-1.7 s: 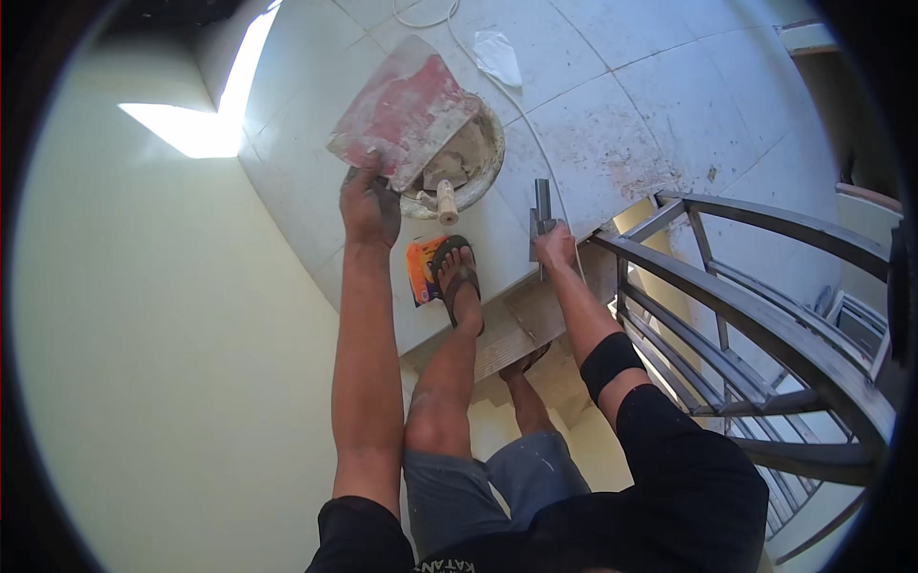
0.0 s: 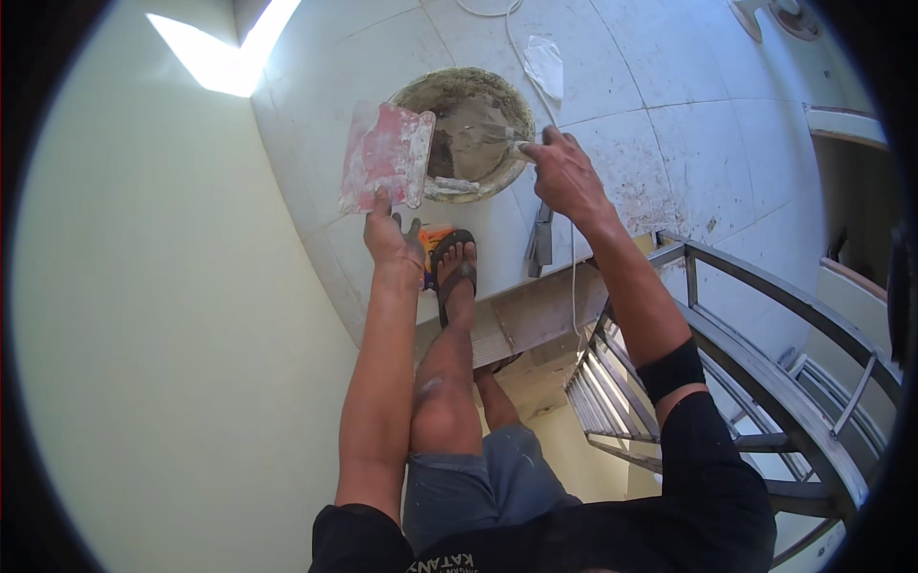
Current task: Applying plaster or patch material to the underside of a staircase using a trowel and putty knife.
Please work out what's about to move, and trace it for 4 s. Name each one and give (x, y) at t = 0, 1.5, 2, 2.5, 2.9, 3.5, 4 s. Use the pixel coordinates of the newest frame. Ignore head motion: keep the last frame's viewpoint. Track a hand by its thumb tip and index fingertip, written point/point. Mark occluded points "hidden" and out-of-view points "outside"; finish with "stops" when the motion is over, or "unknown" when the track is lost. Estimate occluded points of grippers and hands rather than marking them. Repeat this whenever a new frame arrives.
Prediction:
red plastic putty scraper: (387, 158) (590, 354) (695, 527) (723, 567) outside hidden hidden
wooden-handled steel trowel: (492, 135) (588, 221) hidden hidden hidden outside (738, 546)
left hand: (378, 189)/(381, 192) (538, 410)/(543, 373) outside/(656, 567) outside outside outside (618, 553)/(640, 550)
right hand: (545, 165)/(528, 150) (617, 373)/(605, 334) (618, 541)/(646, 534) (681, 561)/outside outside unknown

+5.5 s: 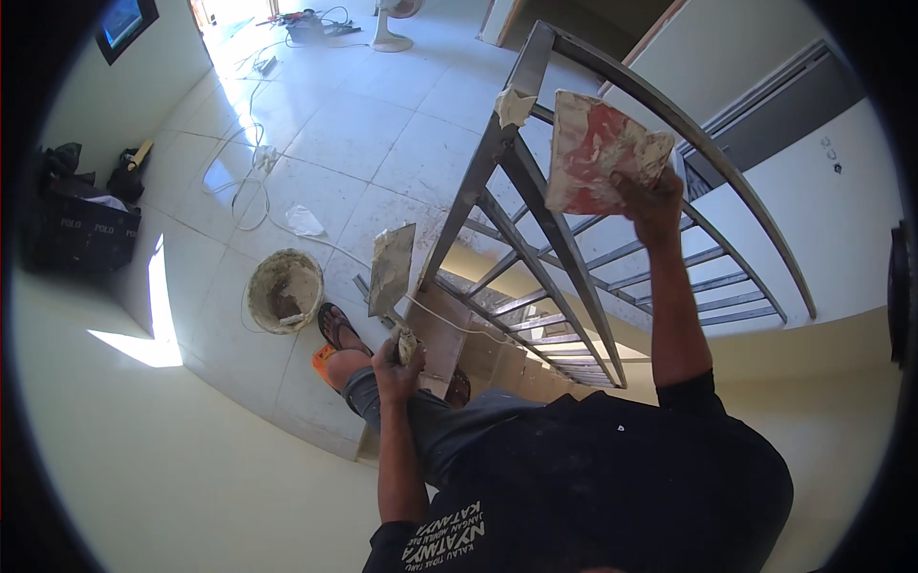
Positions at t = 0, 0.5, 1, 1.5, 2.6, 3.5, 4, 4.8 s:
red plastic putty scraper: (605, 155) (500, 177) (521, 187) (589, 140) (387, 247) outside (710, 0) (734, 55)
wooden-handled steel trowel: (392, 282) (380, 287) (383, 283) (387, 275) (281, 187) outside outside outside
left hand: (421, 348)/(411, 333) (411, 353)/(404, 339) (412, 350)/(404, 334) (420, 342)/(409, 331) (351, 261)/(324, 242) (318, 3)/(293, 5) (332, 3)/outside outside
right hand: (616, 176)/(617, 161) (497, 208)/(511, 189) (516, 212)/(525, 203) (602, 181)/(615, 154) (415, 290)/(397, 255) outside outside/(737, 17) (726, 28)/(778, 80)

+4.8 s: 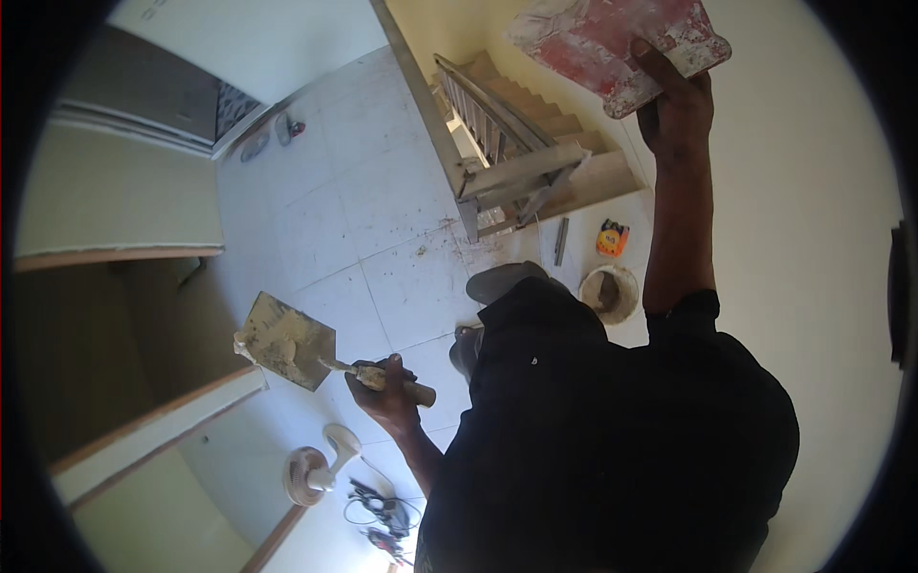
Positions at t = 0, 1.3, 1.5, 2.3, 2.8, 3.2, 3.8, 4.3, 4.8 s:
red plastic putty scraper: (620, 46) (620, 238) (591, 232) (531, 233) (577, 258) (602, 213) (609, 205) (602, 206) (609, 209)
wooden-handled steel trowel: (301, 348) (286, 306) (286, 292) (295, 277) (297, 269) (299, 295) (312, 309) (317, 309) (316, 301)
left hand: (395, 358)/(376, 366) (368, 324)/(348, 328) (366, 320)/(345, 323) (366, 320)/(345, 318) (373, 313)/(352, 312) (383, 324)/(363, 325) (398, 333)/(380, 337) stops
right hand: (639, 55)/(641, 25) (615, 263)/(617, 255) (581, 260)/(587, 244) (512, 262)/(541, 246) (570, 287)/(585, 269) (617, 217)/(617, 207) (625, 206)/(624, 195) (618, 204)/(616, 194) (628, 211)/(626, 197)

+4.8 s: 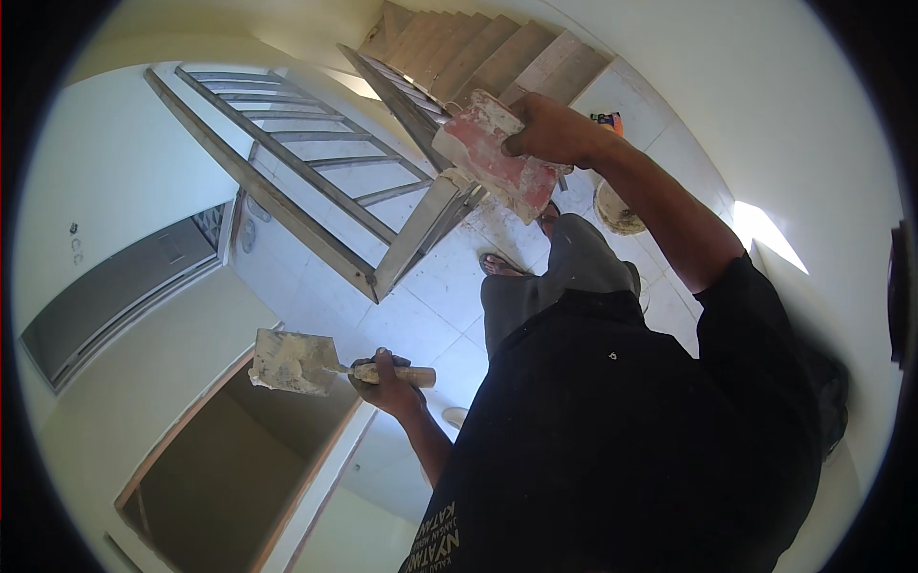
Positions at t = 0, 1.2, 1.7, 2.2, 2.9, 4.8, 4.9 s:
red plastic putty scraper: (496, 155) (488, 219) (469, 203) (468, 207) (447, 202) (491, 51) (493, 51)
wooden-handled steel trowel: (310, 365) (245, 306) (253, 289) (252, 282) (253, 287) (343, 228) (326, 228)
left hand: (382, 351)/(370, 361) (321, 317)/(303, 316) (324, 307)/(307, 305) (322, 301)/(305, 298) (324, 303)/(307, 301) (394, 334)/(392, 332) (382, 334)/(381, 334)
right hand: (511, 148)/(513, 128) (486, 256)/(495, 229) (452, 231)/(453, 200) (446, 233)/(448, 203) (463, 248)/(466, 223) (528, 56)/(507, 35) (532, 47)/(511, 25)

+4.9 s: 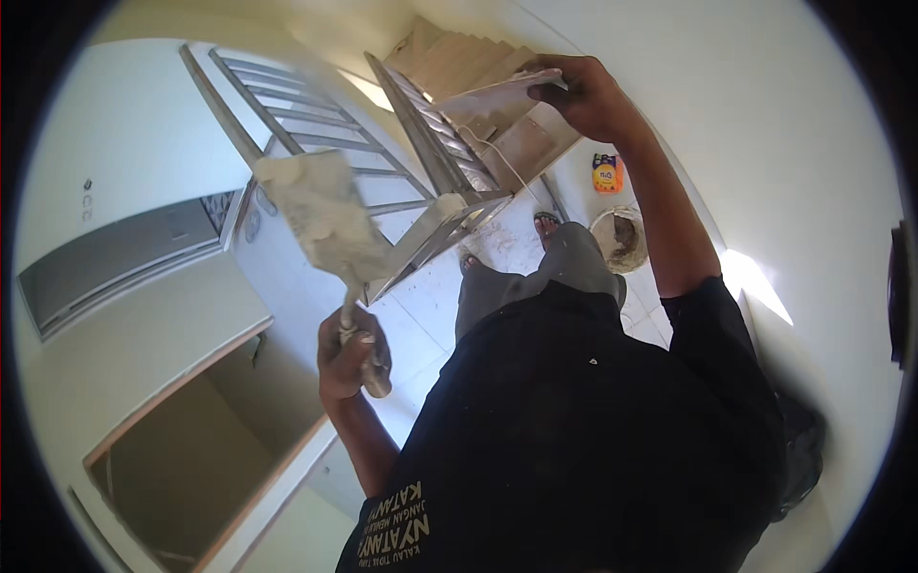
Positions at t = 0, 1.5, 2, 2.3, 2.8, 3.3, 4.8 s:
red plastic putty scraper: (499, 95) (489, 131) (457, 185) (461, 168) (536, 206) (558, 152) (513, 235)
wooden-handled steel trowel: (333, 233) (388, 279) (386, 250) (387, 252) (339, 277) (316, 229) (312, 200)
left hand: (367, 333)/(367, 333) (431, 347)/(432, 352) (443, 306)/(437, 317) (446, 309)/(442, 318) (438, 306)/(419, 310) (408, 274)/(386, 271) (388, 264)/(362, 259)
right hand: (534, 94)/(518, 71) (498, 116)/(490, 97) (477, 172)/(469, 144) (492, 168)/(488, 144) (576, 193)/(538, 190) (595, 187)/(589, 201) (515, 251)/(513, 230)

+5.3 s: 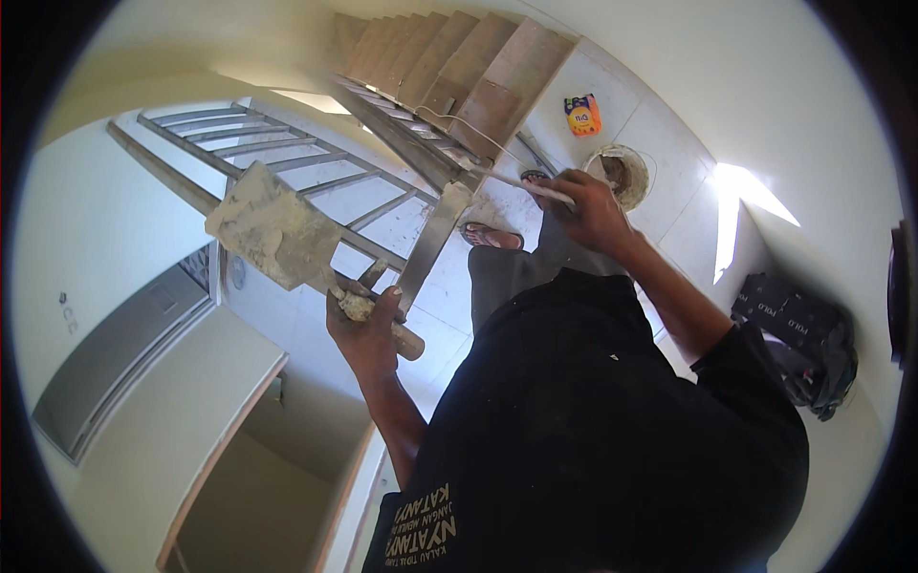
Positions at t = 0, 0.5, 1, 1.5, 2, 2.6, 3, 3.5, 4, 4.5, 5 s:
red plastic putty scraper: (519, 185) (485, 186) (490, 184) (493, 172) (475, 190) (480, 177) (463, 162) (442, 159) (432, 162) (493, 180) (454, 226)
wooden-handled steel trowel: (290, 241) (291, 244) (292, 243) (290, 258) (299, 270) (302, 263) (297, 268) (302, 275) (305, 285) (294, 274) (249, 246)
left hand: (397, 288)/(362, 287) (396, 292)/(362, 288) (399, 292)/(363, 288) (395, 298)/(363, 299) (403, 309)/(371, 307) (406, 307)/(370, 304) (401, 310)/(367, 311) (408, 312)/(378, 316) (411, 319)/(381, 321) (401, 310)/(368, 310) (346, 283)/(319, 283)
right hand: (553, 207)/(542, 189) (529, 199)/(514, 186) (539, 193)/(517, 175) (510, 157)/(497, 143) (487, 172)/(468, 168) (491, 158)/(478, 156) (479, 146)/(462, 141) (454, 145)/(436, 138) (438, 148)/(422, 146) (511, 175)/(502, 165) (479, 224)/(470, 211)

